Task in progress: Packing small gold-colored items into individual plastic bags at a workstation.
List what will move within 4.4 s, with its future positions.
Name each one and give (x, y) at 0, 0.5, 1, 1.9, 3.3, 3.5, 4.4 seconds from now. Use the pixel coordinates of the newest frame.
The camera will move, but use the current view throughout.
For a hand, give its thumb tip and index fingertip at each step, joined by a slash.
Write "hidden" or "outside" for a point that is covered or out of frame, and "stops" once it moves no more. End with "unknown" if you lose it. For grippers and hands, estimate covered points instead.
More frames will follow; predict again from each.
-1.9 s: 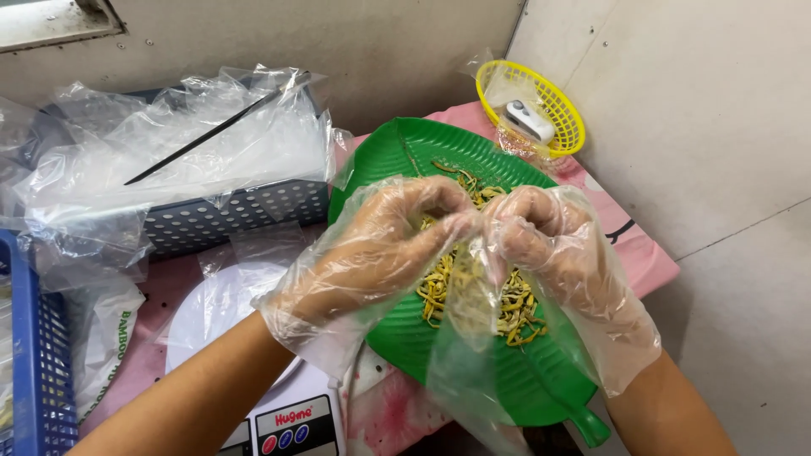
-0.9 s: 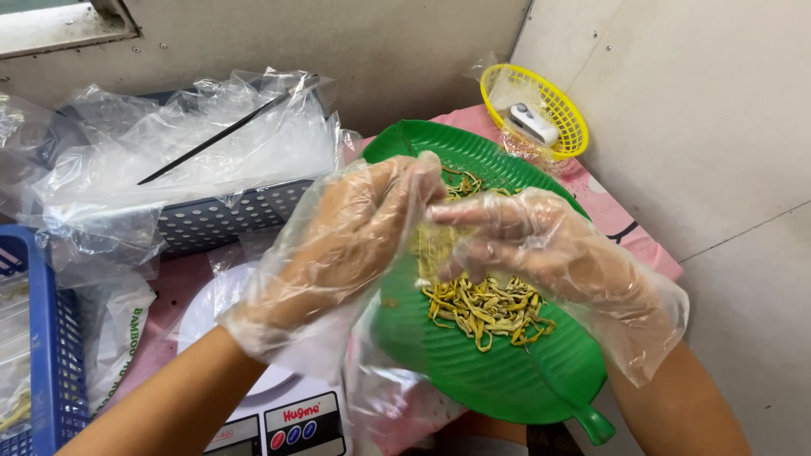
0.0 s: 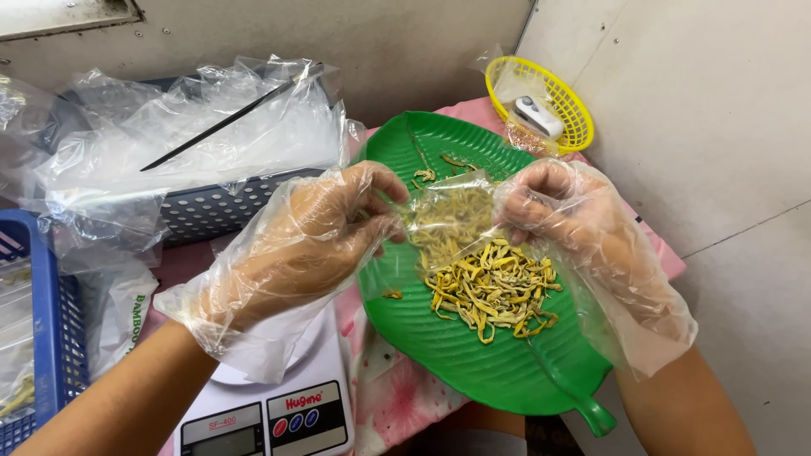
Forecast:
small clear plastic bag: (446, 222) (437, 253) (443, 230) (446, 238) (448, 241) (445, 239) (461, 224)
left hand: (387, 221)/(399, 203) (407, 234)/(416, 211) (393, 230)/(397, 207) (423, 236)/(409, 192) (443, 259)/(435, 219) (445, 254)/(435, 225) (463, 245)/(464, 205)
right hand: (506, 203)/(510, 209) (468, 217)/(498, 233) (498, 199)/(476, 180) (487, 222)/(456, 207) (478, 250)/(479, 250) (466, 282)/(460, 241) (525, 228)/(517, 217)

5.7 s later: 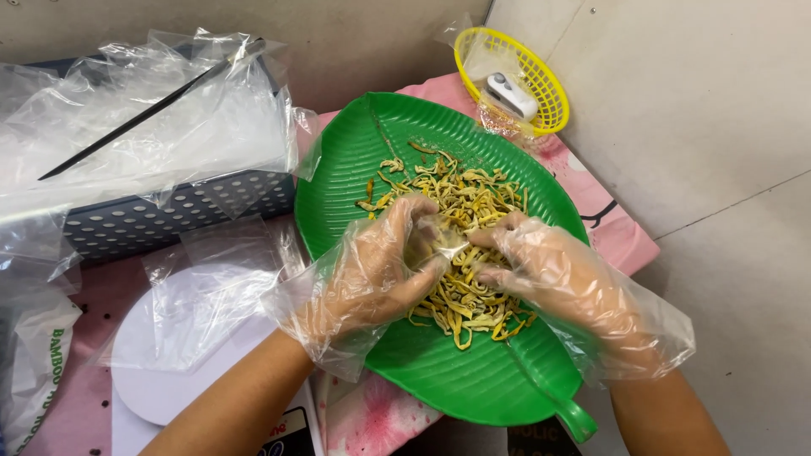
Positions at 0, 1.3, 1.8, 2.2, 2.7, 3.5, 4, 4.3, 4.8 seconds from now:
small clear plastic bag: (440, 244) (441, 251) (439, 251) (431, 253) (431, 252) (436, 233) (436, 263) (455, 269) (473, 248)
pinch of gold-colored dried strips: hidden (472, 224) (445, 239) (433, 244) hidden hidden hidden hidden hidden
left hand: (438, 260)/(435, 215) (443, 272)/(444, 222) (446, 270)/(446, 221) (441, 267)/(440, 220) (445, 264)/(444, 216) (437, 258)/(446, 208) (438, 250)/(459, 242) (438, 260)/(466, 245) (468, 271)/(482, 246)
right hand: (479, 272)/(467, 243) (482, 229)/(490, 225) (457, 241)/(452, 235) (446, 235)/(445, 226) (437, 245)/(441, 229) (454, 196)/(476, 211) (468, 212)/(479, 209) (510, 158)/(517, 155) (511, 137)/(511, 149)

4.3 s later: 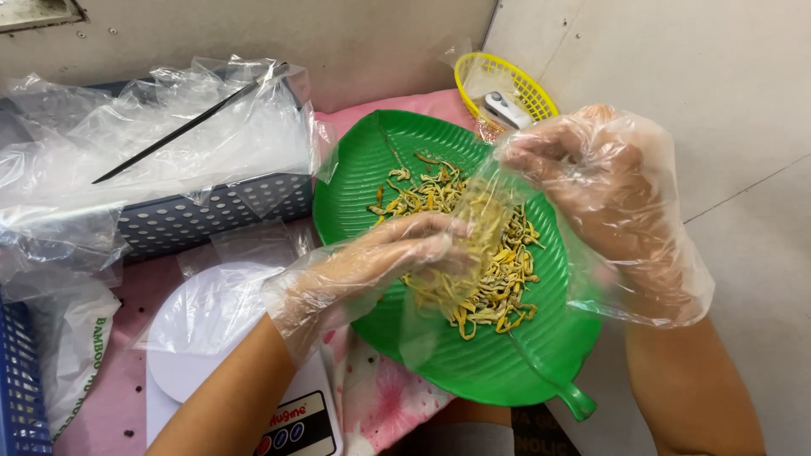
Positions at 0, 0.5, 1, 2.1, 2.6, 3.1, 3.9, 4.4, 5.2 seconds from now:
small clear plastic bag: (463, 253) (478, 234) (497, 203) (444, 163) (457, 226) (452, 237) (456, 204) (441, 246) (474, 233)
pinch of gold-colored dried strips: hidden hidden hidden hidden hidden hidden (447, 319) (468, 269) (494, 203)
left hand: (447, 244)/(471, 236) (473, 257)/(486, 238) (470, 267)/(474, 279) (459, 261)/(463, 265) (459, 224)/(457, 234) (434, 192)/(442, 202) (453, 157)/(465, 169) (406, 202)/(414, 222) (418, 281)/(410, 314)
right hand: (508, 154)/(514, 153) (508, 134)/(508, 145) (549, 88)/(571, 92) (483, 197)/(451, 213) (483, 216)/(480, 230) (458, 241)/(457, 239) (415, 298)/(405, 287) (479, 294)/(428, 282) (539, 184)/(484, 174)

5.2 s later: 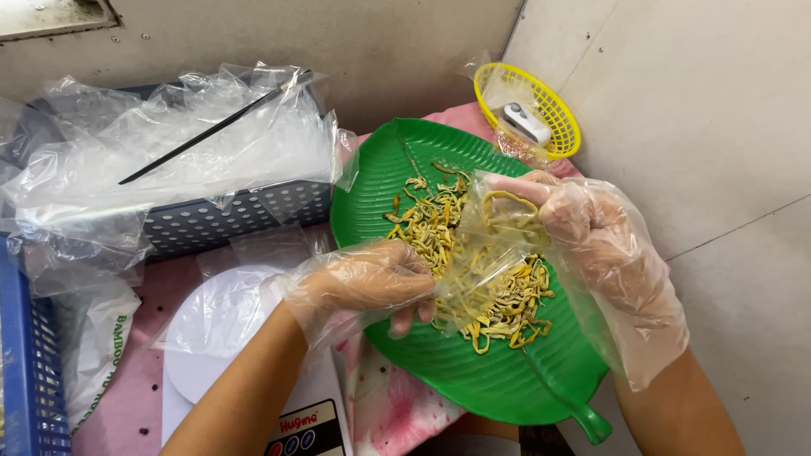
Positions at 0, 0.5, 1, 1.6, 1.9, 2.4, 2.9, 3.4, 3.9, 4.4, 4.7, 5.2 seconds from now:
small clear plastic bag: (488, 247) (500, 258) (500, 262) (490, 261) (482, 254) (474, 262) (470, 255) (475, 260) (472, 244) (476, 239) (467, 243) (465, 239)
pinch of gold-colored dried strips: (509, 218) (508, 223) (506, 220) (491, 220) (486, 216) (479, 223) (478, 225) (480, 228) (477, 222) (476, 220) (471, 215) (468, 208)
left hand: (431, 293)/(421, 326) (463, 231)/(477, 221) (487, 262)/(476, 263) (479, 232)/(450, 270) (477, 236)/(460, 256) (460, 212)/(459, 225) (449, 203)/(446, 216) (460, 208)/(450, 223) (479, 248)/(455, 231) (476, 242)/(434, 261) (462, 229)/(428, 255) (448, 230)/(426, 257)
right hand: (556, 200)/(499, 187) (554, 215)/(496, 196) (542, 198)/(490, 188) (639, 205)/(560, 192) (522, 210)/(482, 189) (492, 226)/(488, 218) (501, 221)/(503, 246) (521, 182)/(493, 190) (498, 187)/(496, 200) (494, 187)/(493, 192) (495, 218)/(481, 208) (488, 210)/(486, 203)

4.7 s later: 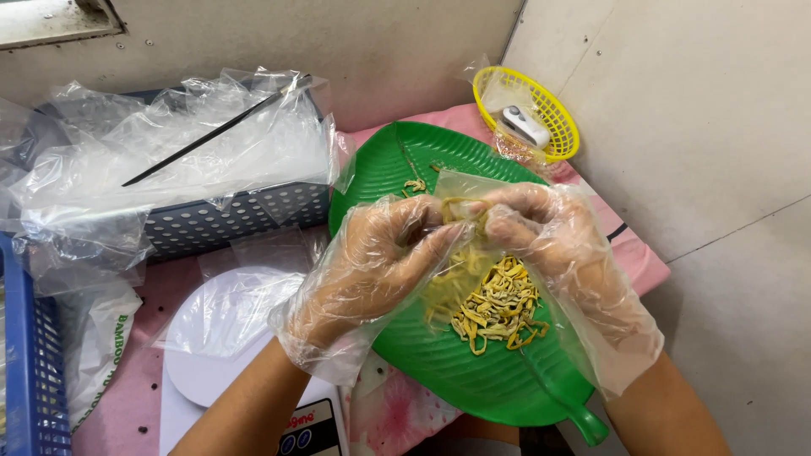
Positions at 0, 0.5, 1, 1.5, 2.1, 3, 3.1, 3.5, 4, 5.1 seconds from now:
small clear plastic bag: (461, 243) (460, 240) (457, 243) (459, 240) (463, 190) (418, 232) (427, 232) (432, 239) (433, 233) (441, 219)
pinch of gold-colored dried strips: (465, 215) (463, 208) (458, 212) (457, 208) (473, 170) (441, 284) (449, 275) (445, 263) (448, 262) (446, 257)
left hand: (456, 230)/(422, 256) (442, 230)/(420, 257) (442, 227)/(415, 245) (441, 227)/(422, 247) (421, 209)/(425, 237) (433, 242)/(454, 223) (426, 247)/(461, 225) (453, 269)/(471, 229) (457, 287)/(465, 216) (451, 285)/(455, 246)
right hand: (488, 218)/(476, 209) (483, 210)/(481, 204) (491, 201)/(462, 207) (473, 217)/(470, 205) (482, 180)/(486, 165) (464, 290)/(450, 282) (464, 279)/(454, 272) (465, 263)/(459, 266) (470, 250)/(478, 258) (471, 239)/(483, 239)

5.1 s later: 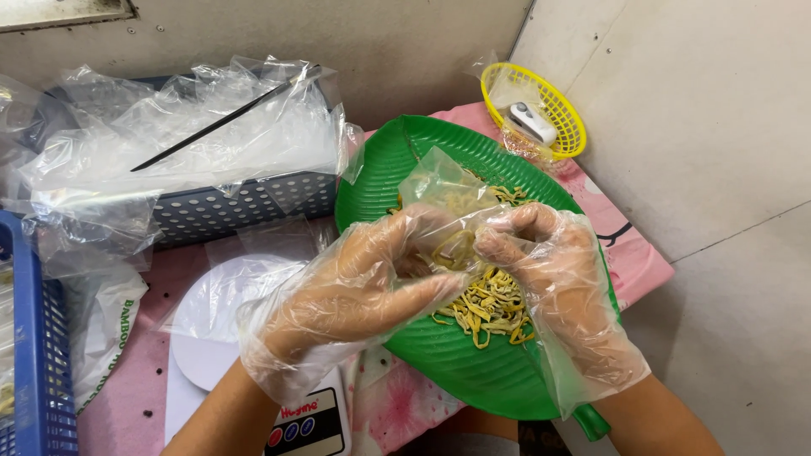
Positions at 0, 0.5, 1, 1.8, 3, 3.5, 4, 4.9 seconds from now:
small clear plastic bag: (450, 215) (460, 228) (464, 230) (455, 229) (458, 242) (453, 232) (466, 259) (468, 268)
pinch of gold-colored dried strips: (454, 253) (467, 256) (473, 257) hidden (460, 249) (449, 238) (451, 252) (465, 251)
left hand: (459, 281)/(463, 243) (443, 245)/(443, 250) (447, 252)/(450, 242) (461, 267)/(463, 237) (429, 242)/(434, 240) (441, 250)/(442, 241) (457, 271)/(456, 270) (438, 265)/(431, 237)
right hand: (479, 237)/(491, 237) (500, 215)/(482, 232) (520, 208)/(489, 203) (467, 276)/(467, 273) (483, 243)/(494, 243) (479, 243)/(484, 247) (460, 234)/(469, 239) (480, 215)/(493, 230)

